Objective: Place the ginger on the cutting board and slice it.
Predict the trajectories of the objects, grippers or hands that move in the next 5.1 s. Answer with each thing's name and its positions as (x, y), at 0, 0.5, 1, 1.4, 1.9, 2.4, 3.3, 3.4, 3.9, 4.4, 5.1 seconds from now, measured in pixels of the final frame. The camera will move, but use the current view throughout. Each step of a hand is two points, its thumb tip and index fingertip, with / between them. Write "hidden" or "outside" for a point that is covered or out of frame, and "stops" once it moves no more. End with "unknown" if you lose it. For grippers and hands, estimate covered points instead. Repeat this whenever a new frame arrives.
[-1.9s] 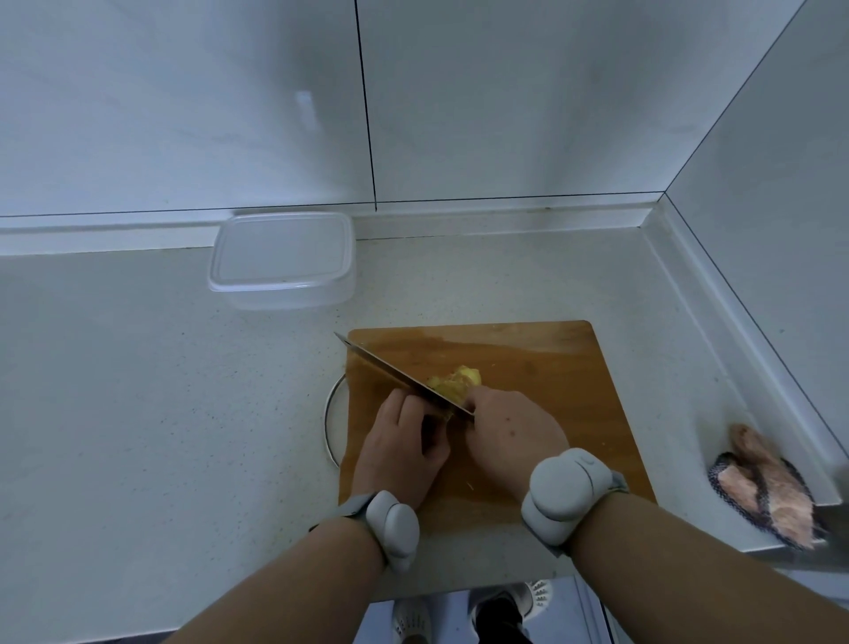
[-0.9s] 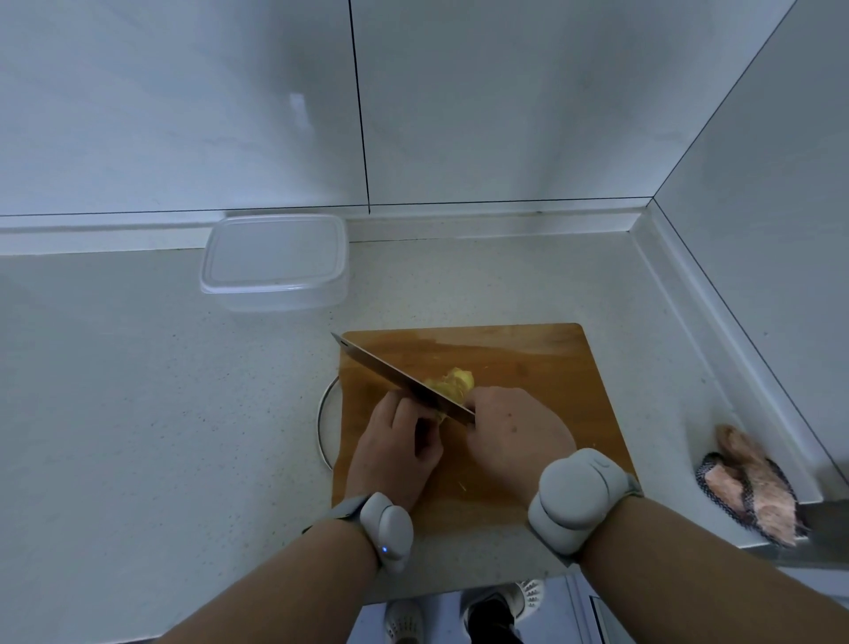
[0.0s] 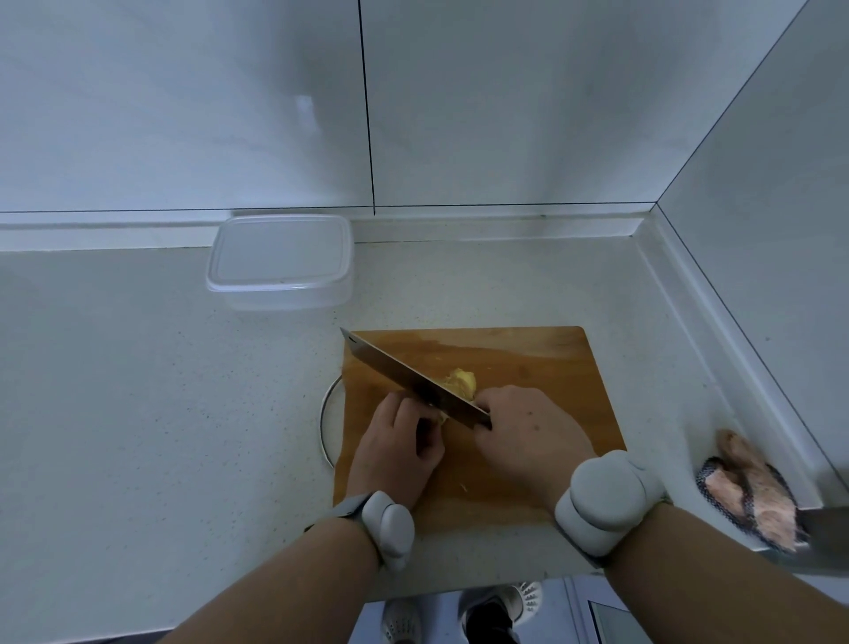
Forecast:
right hand: (479, 416)/(468, 420) (477, 419)/(470, 426) (471, 417)/(466, 425) (468, 416)/(462, 421) (475, 417)/(466, 422) (476, 416)/(468, 423) (475, 420)/(468, 430) (474, 419)/(468, 432) (471, 419)/(464, 430) (462, 415)/(459, 423) (469, 415)/(464, 422)

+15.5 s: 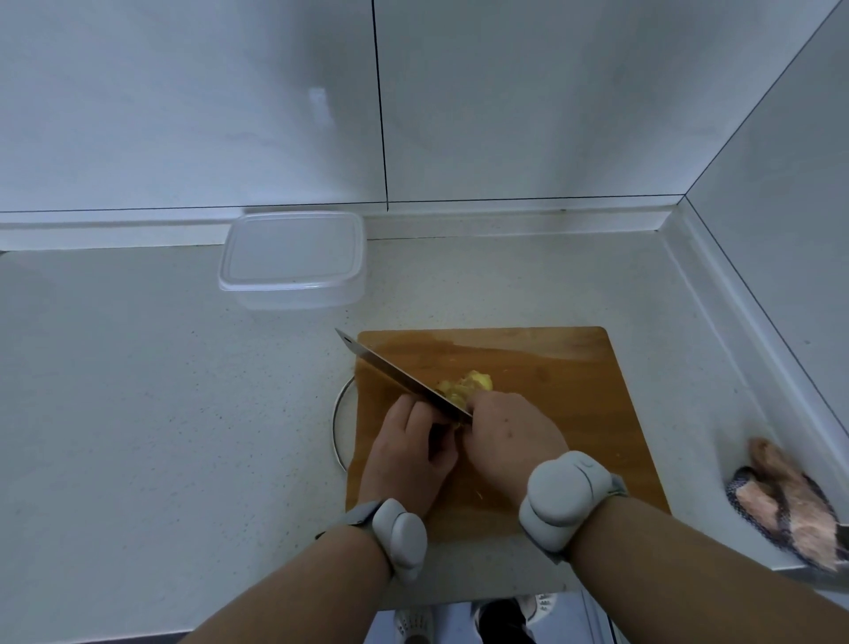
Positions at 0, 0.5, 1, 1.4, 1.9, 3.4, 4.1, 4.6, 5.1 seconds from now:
steel cleaver: (406, 380) (424, 387) (428, 385) (418, 386) (423, 386) (411, 383) (422, 385) (427, 386) (417, 385)
right hand: (473, 420)/(472, 433) (488, 431)/(486, 443) (495, 428)/(487, 431) (491, 427)/(484, 436) (483, 426)/(476, 433) (485, 427)/(479, 440) (479, 423)/(477, 434) (489, 428)/(484, 428) (487, 426)/(483, 432)

